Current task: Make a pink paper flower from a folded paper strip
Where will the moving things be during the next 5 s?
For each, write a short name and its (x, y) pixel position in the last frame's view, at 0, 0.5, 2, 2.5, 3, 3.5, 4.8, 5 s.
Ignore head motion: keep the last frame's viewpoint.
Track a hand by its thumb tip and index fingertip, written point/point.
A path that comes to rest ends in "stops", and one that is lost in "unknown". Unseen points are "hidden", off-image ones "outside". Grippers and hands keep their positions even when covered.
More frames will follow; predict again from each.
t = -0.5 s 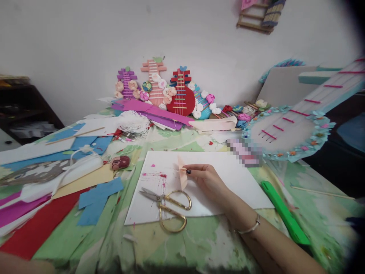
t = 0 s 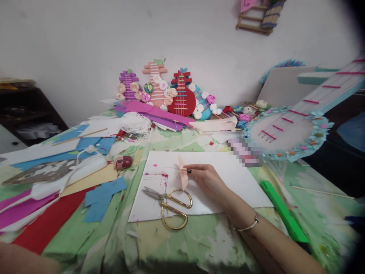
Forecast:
pale pink folded paper flower: (182, 172) (182, 171) (187, 173) (183, 172) (173, 157) (172, 156) (172, 163) (173, 163)
gold-handled scissors: (165, 201) (165, 201) (165, 201) (165, 201) (166, 199) (173, 199) (193, 171) (194, 171)
right hand: (189, 174)/(185, 168) (190, 175)/(186, 167) (187, 178)/(184, 170) (188, 174)/(186, 169) (179, 198)/(178, 200) (181, 206)/(185, 203) (186, 181)/(199, 181) (187, 180)/(201, 181)

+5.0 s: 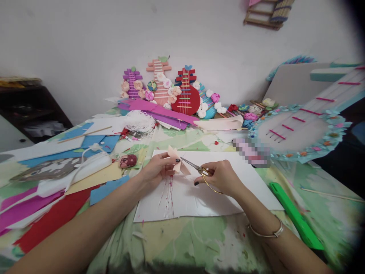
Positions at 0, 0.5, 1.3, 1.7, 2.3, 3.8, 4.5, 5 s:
pale pink folded paper flower: (179, 162) (178, 162) (178, 161) (175, 159) (178, 162) (185, 170) (190, 178) (187, 182)
gold-handled scissors: (201, 170) (201, 171) (202, 169) (200, 167) (199, 168) (208, 161) stops
left hand: (180, 161)/(179, 158) (180, 162)/(178, 158) (179, 161)/(178, 157) (175, 160)/(172, 157) (176, 162)/(177, 157) (189, 168)/(188, 161) (190, 172)/(192, 172) (186, 174)/(189, 173)
right hand: (193, 180)/(207, 181) (194, 179)/(206, 180) (195, 177)/(206, 177) (196, 176)/(205, 170) (195, 175)/(205, 170) (201, 166)/(199, 168) (197, 172)/(194, 174) (195, 174)/(193, 177)

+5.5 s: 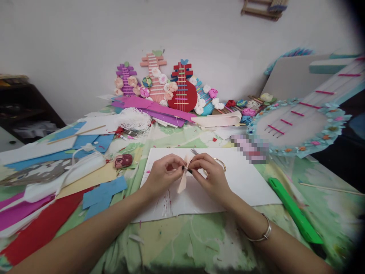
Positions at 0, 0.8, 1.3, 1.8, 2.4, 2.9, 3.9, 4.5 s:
pale pink folded paper flower: (184, 175) (189, 178) (186, 179) (186, 179) (186, 179) (189, 179) (190, 181) (186, 184)
left hand: (183, 168)/(185, 168) (188, 171)/(188, 169) (185, 174)/(186, 172) (184, 175)/(185, 174) (187, 172)/(186, 172) (185, 178)/(186, 175) (185, 177)/(186, 175) (183, 175)/(187, 177)

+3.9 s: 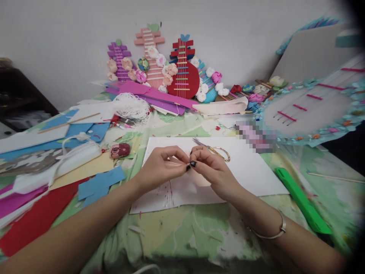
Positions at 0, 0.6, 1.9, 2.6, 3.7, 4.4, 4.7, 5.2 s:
pale pink folded paper flower: (192, 171) (188, 174) (188, 169) (186, 165) (189, 170) stops
left hand: (187, 167)/(189, 166) (185, 166)/(190, 167) (183, 162)/(186, 164) (183, 161)/(185, 163) (185, 166)/(188, 166) stops
right hand: (194, 163)/(193, 167) (193, 163)/(193, 166) (194, 162)/(195, 165) (191, 166)/(191, 165) (192, 166)/(192, 167) (192, 168)/(191, 169) stops

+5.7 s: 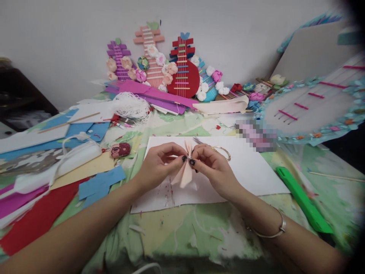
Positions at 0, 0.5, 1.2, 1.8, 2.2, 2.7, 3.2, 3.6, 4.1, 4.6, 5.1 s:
pale pink folded paper flower: (188, 164) (189, 167) (189, 167) (188, 168) (187, 169) (186, 171) (188, 173) (184, 167) (186, 166) (188, 175) (190, 180)
left hand: (186, 158)/(187, 158) (187, 166)/(190, 162) (188, 166)/(191, 162) (187, 166)/(188, 161) (188, 166)/(186, 164) (186, 169)/(184, 169) (187, 170)/(185, 170) (184, 167)/(182, 160) (186, 169)/(185, 166) (181, 166)/(185, 162) (189, 177)/(183, 175)
right hand: (193, 161)/(194, 163) (191, 167)/(189, 163) (191, 167)/(190, 161) (192, 167)/(186, 163) (191, 167)/(190, 166) (190, 168)/(188, 168) (191, 169)/(189, 170) (189, 171)/(188, 164) (193, 167)/(189, 166) (202, 154)/(200, 155) (193, 169)/(199, 172)

